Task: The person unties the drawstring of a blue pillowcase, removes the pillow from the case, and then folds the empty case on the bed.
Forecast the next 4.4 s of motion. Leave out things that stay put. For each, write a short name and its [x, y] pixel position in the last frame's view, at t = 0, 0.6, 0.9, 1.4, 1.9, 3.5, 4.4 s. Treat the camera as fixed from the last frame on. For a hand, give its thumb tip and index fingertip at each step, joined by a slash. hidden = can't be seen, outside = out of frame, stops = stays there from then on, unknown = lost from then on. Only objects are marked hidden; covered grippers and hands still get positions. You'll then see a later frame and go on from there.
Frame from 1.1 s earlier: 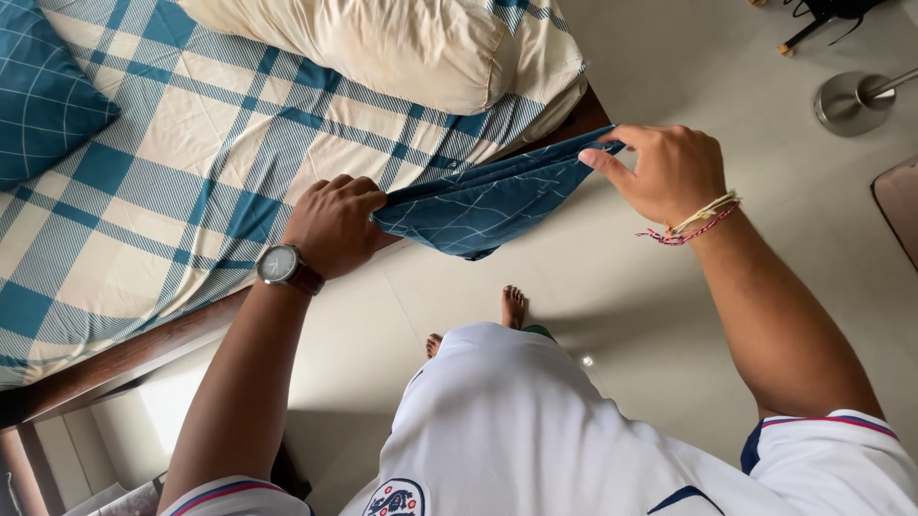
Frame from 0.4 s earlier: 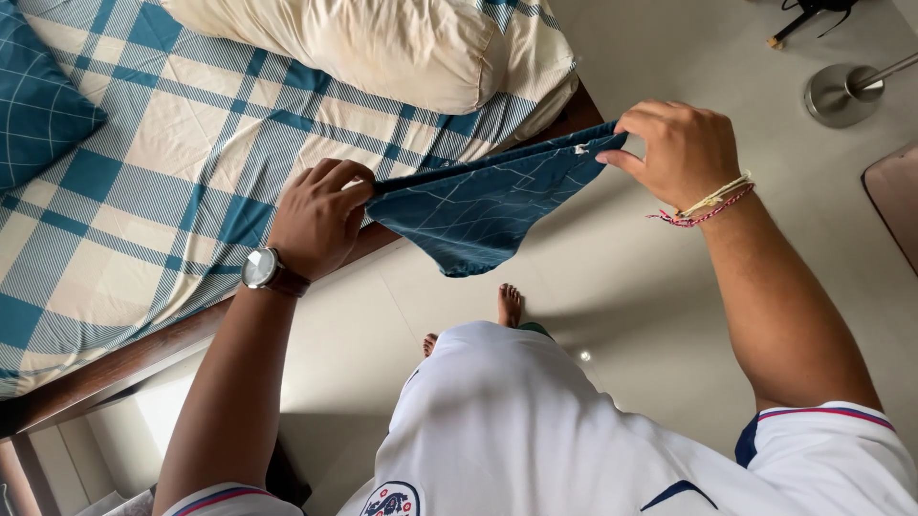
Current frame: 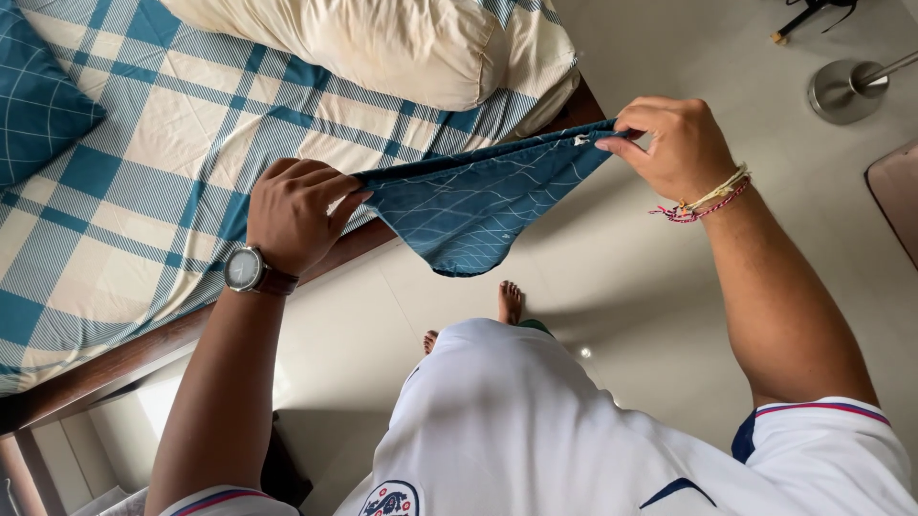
blue grid-patterned pillowcase: [476, 204] [476, 196] [470, 193] [494, 234] [480, 193] [573, 150] [448, 198]
left hand: [365, 193]/[353, 197] [362, 188]/[351, 190] [372, 191]/[348, 196] [351, 236]/[339, 225] [407, 165]/[420, 150] [498, 324]/[519, 298] [369, 192]/[379, 160]
right hand: [603, 139]/[619, 138] [607, 153]/[610, 136] [589, 147]/[618, 143] [621, 200]/[622, 191] [552, 170]/[541, 149] [567, 58]/[582, 55] [450, 250]/[453, 253]

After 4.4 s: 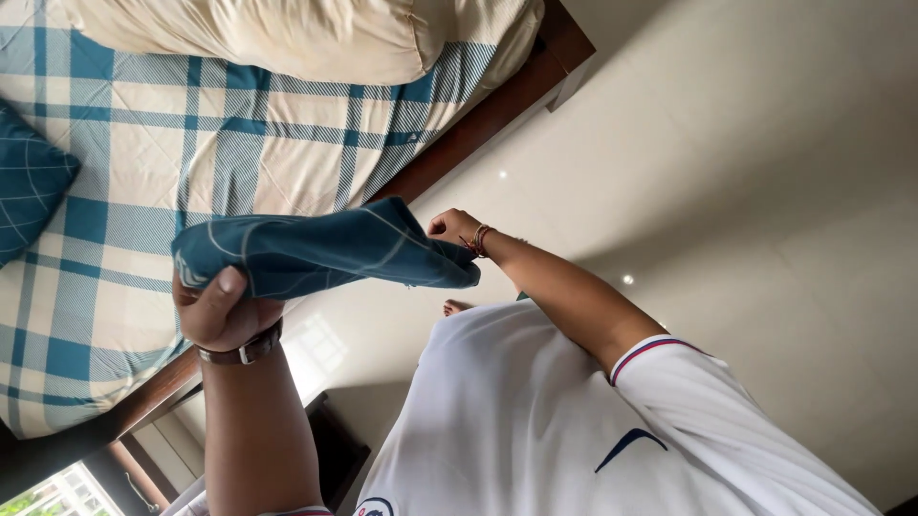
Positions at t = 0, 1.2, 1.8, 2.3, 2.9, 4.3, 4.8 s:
blue grid-patterned pillowcase: [333, 249] outside [210, 182] [229, 188] [135, 155] [214, 184] [187, 169]
cream bolster pillow: [258, 29] [258, 29] [258, 29] [258, 29] [258, 29] [258, 29] outside
left hand: [238, 267]/[225, 240] outside [259, 243]/[277, 252] [288, 260]/[292, 257] [117, 194]/[127, 197] [179, 181]/[192, 185] [179, 188]/[183, 178]
right hand: [422, 242]/[427, 243] outside [289, 211]/[308, 205] [306, 214]/[316, 214] [166, 131]/[166, 114] [222, 168]/[240, 158] outside

